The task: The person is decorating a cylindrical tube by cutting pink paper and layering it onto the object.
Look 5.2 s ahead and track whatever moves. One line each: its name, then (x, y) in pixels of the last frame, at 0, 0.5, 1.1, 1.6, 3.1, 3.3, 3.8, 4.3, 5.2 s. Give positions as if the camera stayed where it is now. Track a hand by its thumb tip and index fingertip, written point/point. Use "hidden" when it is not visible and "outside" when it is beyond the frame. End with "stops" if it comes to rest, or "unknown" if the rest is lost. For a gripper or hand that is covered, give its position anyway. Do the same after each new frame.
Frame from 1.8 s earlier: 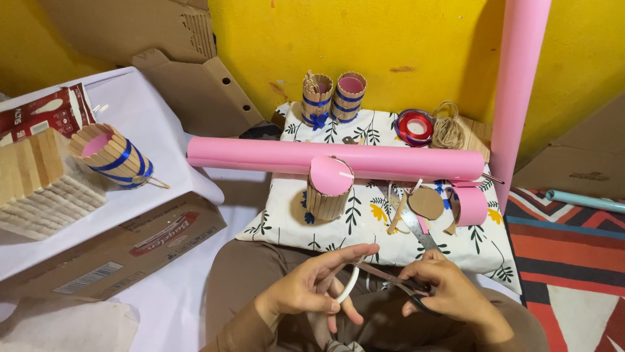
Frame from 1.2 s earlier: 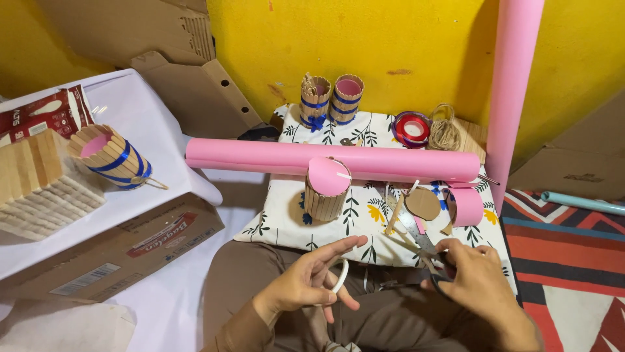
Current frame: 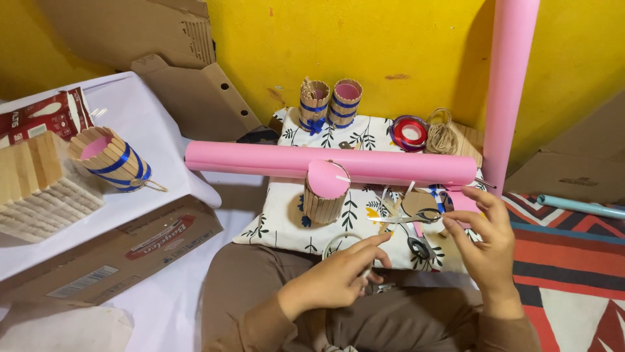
thin white tape roll: (345, 254) (371, 221) stops
short white tape strip: (444, 229) (450, 217) (346, 173) (326, 153) (326, 168) (325, 170) stops
left hand: (351, 285)/(383, 270) (390, 244)/(391, 237) (349, 210)/(331, 177) (345, 209)/(331, 179) (332, 197)/(325, 194) (332, 199)/(328, 192) (333, 200)/(331, 191) (333, 200)/(329, 192) (333, 197)/(328, 196)
right hand: (445, 222)/(446, 217) (448, 230)/(455, 216) (361, 186)/(363, 153) (348, 182)/(338, 145) (330, 171)/(330, 165) (329, 171)/(329, 166) (330, 169)/(332, 168) (333, 173)/(324, 180) (342, 165)/(326, 174)

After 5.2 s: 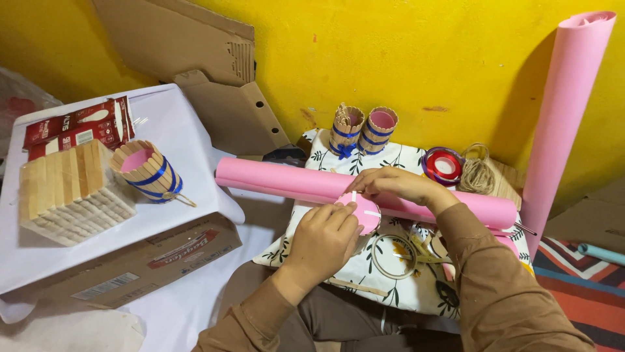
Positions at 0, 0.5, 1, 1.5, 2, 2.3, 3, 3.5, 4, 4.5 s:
black-handled scissors: (437, 274) (437, 274) (437, 274) (437, 274) (437, 274) (437, 274) (437, 274) (449, 265) (461, 330) (440, 335)
thin white tape roll: (394, 255) (394, 255) (402, 263) (420, 302) (410, 330) outside outside (376, 335) (375, 322) (383, 329)
left hand: (361, 224)/(355, 223) (358, 216)/(353, 208) (407, 297)/(411, 286) (402, 306)/(412, 308) outside/(410, 324) (398, 348)/(396, 327) outside/(399, 344) (377, 332)/(388, 306) (378, 328)/(393, 284) (383, 333)/(404, 292)
right hand: (370, 190)/(352, 196) (434, 246)/(427, 239) (421, 270)/(419, 267) (450, 310)/(441, 292) (433, 328)/(433, 326) (418, 328)/(416, 329) (455, 290)/(463, 255) (462, 284)/(455, 261) outside/(453, 311) outside/(429, 316)

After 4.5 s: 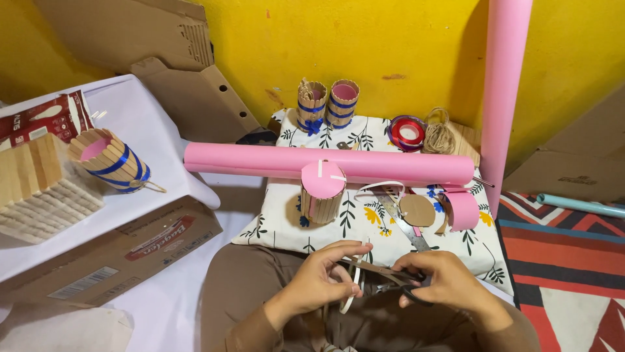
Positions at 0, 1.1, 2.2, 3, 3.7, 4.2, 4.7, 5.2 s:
black-handled scissors: (395, 281) (393, 221) (398, 223) stops
thin white tape roll: (349, 286) (343, 305) (355, 219) stops
short white tape strip: hidden (355, 267) (448, 246) (333, 194) (325, 200) (327, 204) (326, 199) (326, 199)
left hand: (351, 291)/(368, 252) (339, 295)/(360, 261) (386, 233)/(391, 220) (325, 216)/(317, 186) (318, 214)/(324, 186) (318, 212)/(323, 188) (325, 208)/(322, 189) (327, 207)/(322, 190)
right hand: (403, 307)/(397, 273) (395, 237)/(392, 225) (457, 244)/(451, 243) (379, 213)/(341, 211) (375, 204)/(332, 211) (375, 213)/(335, 217) (352, 235)/(332, 215) (347, 236)/(333, 216)

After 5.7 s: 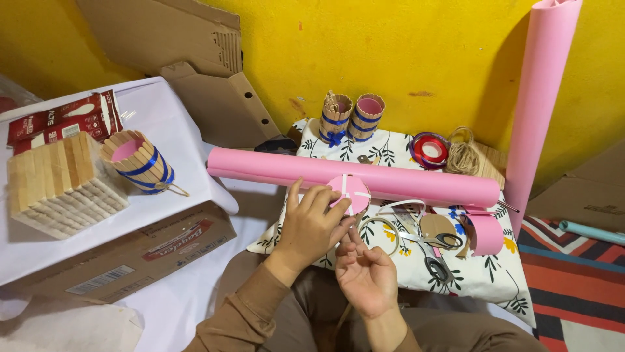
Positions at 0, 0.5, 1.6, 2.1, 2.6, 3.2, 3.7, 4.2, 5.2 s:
black-handled scissors: (428, 242) (428, 242) (428, 242) (436, 242) (432, 249) (473, 257) (458, 268) (434, 283) (416, 314)
thin white tape roll: (378, 236) (378, 236) (378, 236) (378, 236) (379, 234) (391, 270) (387, 299) (376, 285) (382, 318)
left hand: (351, 218)/(347, 201) (350, 219)/(347, 200) (350, 214)/(345, 198) (352, 221)/(346, 188) (386, 269)/(391, 250) (371, 281)/(377, 263) (362, 310)/(369, 298) (376, 310)/(379, 299) (393, 333)/(385, 317)
right hand: (367, 253)/(352, 227) (365, 256)/(351, 230) (409, 264)/(410, 238) (449, 265)/(439, 240) (443, 271)/(442, 251) (457, 273)/(458, 251) (417, 297)/(427, 261) (395, 308)/(418, 272) (393, 319)/(397, 284)

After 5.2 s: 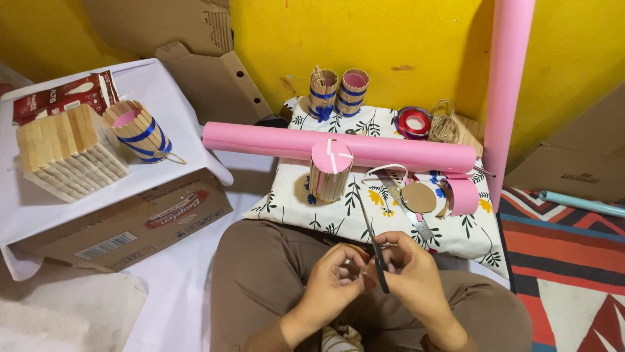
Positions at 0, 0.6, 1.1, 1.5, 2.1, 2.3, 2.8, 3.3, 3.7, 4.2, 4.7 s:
black-handled scissors: (375, 246) (399, 242) (414, 288) (397, 288) (420, 238) (408, 211) (403, 240) stops
thin white tape roll: (359, 274) (354, 307) (343, 293) (342, 295) (329, 276) (338, 288) (347, 287) (362, 217) (378, 202) (377, 209) (377, 209)
short white tape strip: hidden hidden hidden hidden (346, 247) (357, 258) (372, 251) (461, 215) (466, 218) (328, 160) (318, 160)
left hand: (368, 284)/(361, 270) (361, 318)/(384, 290) (351, 309)/(374, 252) (350, 309)/(374, 254) (338, 289)/(356, 236) (341, 293)/(369, 249) (341, 284)/(374, 251) (380, 249)/(399, 234) (401, 221)/(404, 215) (299, 151)/(305, 154) (307, 149)/(310, 158)
right hand: (370, 274)/(374, 244) (401, 266)/(395, 236) (422, 327)/(418, 286) (405, 321)/(402, 290) (432, 260)/(440, 239) (421, 231)/(428, 218) (382, 244)/(371, 228) (462, 223)/(468, 215) (463, 225)/(463, 223) (350, 156)/(354, 164) (334, 157)/(337, 161)

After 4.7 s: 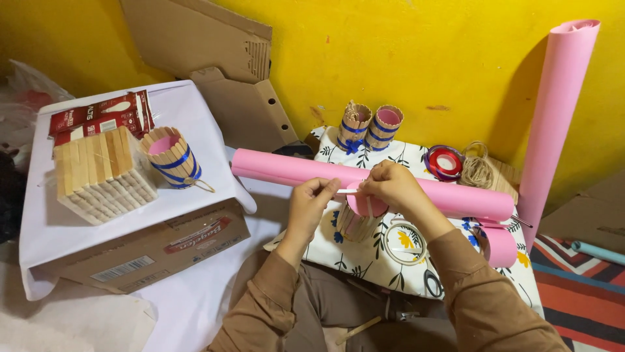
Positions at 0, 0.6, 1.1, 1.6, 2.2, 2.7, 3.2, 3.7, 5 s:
left hand: (338, 179)/(338, 188) (340, 188)/(340, 193) (341, 192)/(341, 196) (343, 194)/(341, 201) (345, 193)/(338, 190) (342, 202)/(336, 191) (354, 203)/(349, 203) (349, 200)/(346, 203) (357, 200)/(348, 203)
right hand: (364, 188)/(366, 193) (361, 191)/(367, 194) (357, 190)/(367, 192) (359, 192)/(367, 192) (359, 192)/(368, 193) (361, 192)/(368, 192) (360, 190)/(372, 186) (363, 188)/(375, 181) (365, 195)/(378, 169)

